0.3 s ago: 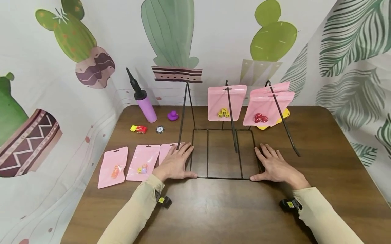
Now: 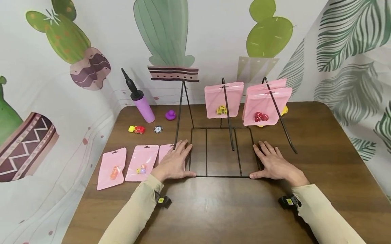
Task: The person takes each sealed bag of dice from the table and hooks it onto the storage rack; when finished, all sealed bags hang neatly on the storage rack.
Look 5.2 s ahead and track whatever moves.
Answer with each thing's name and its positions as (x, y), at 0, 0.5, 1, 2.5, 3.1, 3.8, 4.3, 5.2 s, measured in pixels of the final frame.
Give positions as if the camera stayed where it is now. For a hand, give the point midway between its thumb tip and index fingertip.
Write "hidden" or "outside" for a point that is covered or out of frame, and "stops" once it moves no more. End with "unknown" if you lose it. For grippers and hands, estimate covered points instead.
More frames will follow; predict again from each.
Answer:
pink bag of yellow dice: (166, 152) (166, 152) (166, 152) (173, 161) (174, 160) (185, 160) (200, 166) (217, 178)
left hand: (195, 159) (183, 155) (168, 155) (169, 158) (169, 158) (179, 156) (193, 162) (207, 174)

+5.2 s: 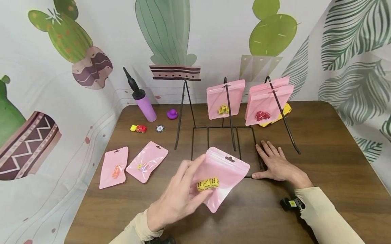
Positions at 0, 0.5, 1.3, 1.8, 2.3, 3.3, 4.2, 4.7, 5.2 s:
pink bag of yellow dice: (219, 178) (224, 174) (223, 166) (226, 141) (225, 112) (226, 105) stops
left hand: (209, 174) (214, 171) (213, 162) (217, 139) (219, 111) (213, 118) (175, 144) (158, 153) (147, 159)

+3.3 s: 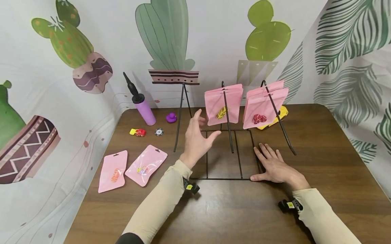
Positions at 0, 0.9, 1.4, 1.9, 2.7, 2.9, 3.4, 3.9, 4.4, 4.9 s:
pink bag of multicolored dice: (146, 165) (146, 165) (146, 165) (148, 164) (149, 164) (149, 163) (149, 163) (155, 163) (165, 168) (167, 168)
left hand: (212, 121) (175, 147) (157, 156) (146, 162) (144, 163) (144, 162) (145, 162) (150, 161) (160, 166) (162, 166)

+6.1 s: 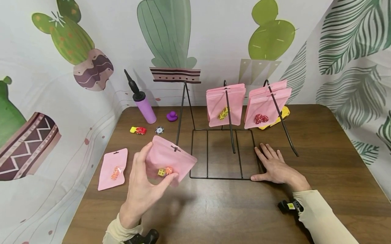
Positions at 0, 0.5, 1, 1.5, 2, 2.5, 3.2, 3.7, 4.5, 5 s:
pink bag of multicolored dice: (170, 161) (179, 136) (185, 102) stops
left hand: (163, 159) (176, 133) (183, 99) (183, 101) (178, 119) (155, 139) (128, 159) (116, 167) (114, 173) (110, 172)

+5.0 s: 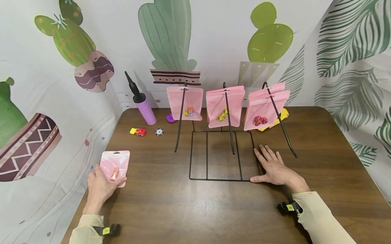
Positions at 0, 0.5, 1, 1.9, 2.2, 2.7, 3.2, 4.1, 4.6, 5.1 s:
pink bag of orange dice: (114, 169) (114, 168) (113, 169) (139, 163) (151, 167) (166, 176) (168, 184) (169, 170) (179, 137) (184, 111)
left hand: (110, 173) (110, 172) (109, 171) (133, 167) (145, 170) (156, 178) (159, 184) (163, 172) (174, 137) (183, 113)

